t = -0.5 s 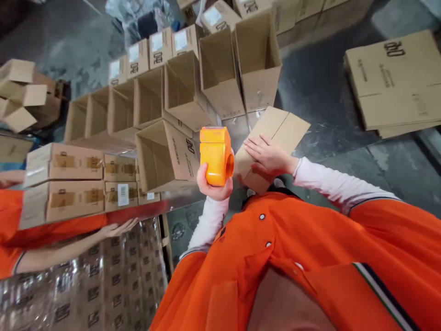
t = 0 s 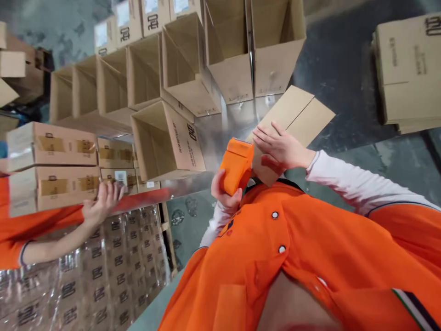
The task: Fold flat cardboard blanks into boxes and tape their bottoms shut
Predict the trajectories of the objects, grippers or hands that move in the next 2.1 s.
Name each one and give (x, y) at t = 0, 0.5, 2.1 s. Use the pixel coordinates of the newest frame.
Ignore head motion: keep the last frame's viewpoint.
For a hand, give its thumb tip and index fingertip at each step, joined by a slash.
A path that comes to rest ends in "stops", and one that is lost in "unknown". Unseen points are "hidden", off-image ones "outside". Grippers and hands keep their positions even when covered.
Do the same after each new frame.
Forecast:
orange tape dispenser: (236, 165) (255, 156) (273, 140)
left hand: (234, 192)/(220, 176) (251, 183)/(240, 160) (269, 157)/(269, 134)
right hand: (259, 159)/(250, 141) (264, 148)/(251, 143) (288, 95)/(304, 108)

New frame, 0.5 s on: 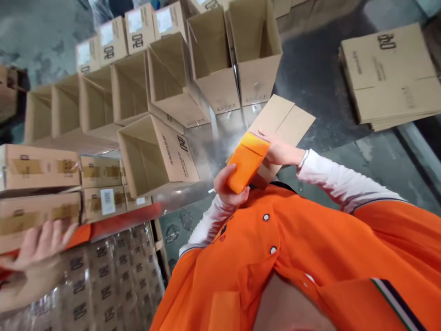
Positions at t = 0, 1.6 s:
orange tape dispenser: (247, 162) (263, 145)
left hand: (246, 189)/(234, 168) (261, 162)/(259, 140)
right hand: (255, 153)/(242, 149) (273, 102)/(288, 113)

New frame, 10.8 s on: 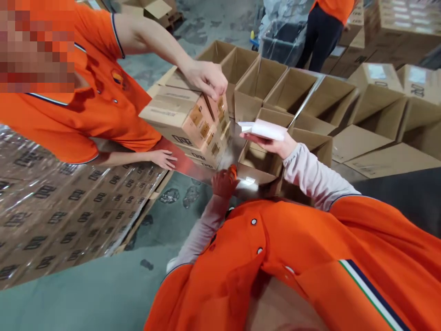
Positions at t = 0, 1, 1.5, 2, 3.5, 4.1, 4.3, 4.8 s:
bunch of white shipping labels: hidden (242, 143) (242, 144) (243, 144) (247, 146) (228, 139) (185, 45) (159, 176)
left hand: (236, 178)/(228, 166) (236, 131)/(234, 134) (237, 131)/(236, 135) (238, 130)/(237, 134) (245, 142)/(242, 145) (217, 161)/(215, 145) (192, 175)/(193, 167) (139, 206)/(161, 189)

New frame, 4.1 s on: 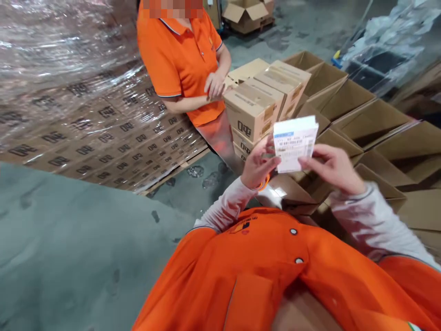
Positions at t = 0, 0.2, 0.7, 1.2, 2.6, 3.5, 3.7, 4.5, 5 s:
bunch of white shipping labels: (294, 143) (306, 49) (219, 150) (215, 149) outside (386, 155) (383, 154) (404, 136) (401, 139)
left hand: (278, 159)/(276, 144) (248, 161)/(246, 155) (196, 166)/(212, 161) (211, 157)/(209, 150) (290, 175)/(280, 175) (387, 171)/(365, 166) (387, 181)/(359, 163) (382, 168)/(351, 166) (375, 179)/(353, 178)
right hand: (300, 157)/(298, 153) (315, 66)/(313, 67) (225, 155)/(222, 162) (273, 151)/(267, 146) outside (418, 150)/(380, 158) (413, 148)/(379, 158) (430, 150)/(398, 162) (438, 148)/(397, 160)

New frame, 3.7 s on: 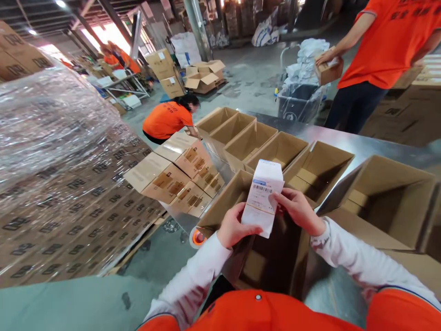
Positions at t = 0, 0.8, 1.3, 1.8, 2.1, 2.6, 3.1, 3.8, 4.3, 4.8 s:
bunch of white shipping labels: (263, 198) (269, 180) (267, 183) (264, 190) (311, 102) hidden hidden hidden hidden hidden
left hand: (265, 230)/(256, 207) (259, 216)/(252, 211) (258, 229)/(250, 227) (235, 257)/(245, 243) (214, 235)/(222, 244) (200, 248)/(201, 260) (208, 251)/(209, 240) outside outside outside
right hand: (271, 193)/(268, 199) (269, 199)/(271, 206) (273, 196)/(269, 205) (274, 180)/(275, 186) (319, 97)/(308, 108) (325, 177)/(321, 181) outside/(300, 319) outside outside outside

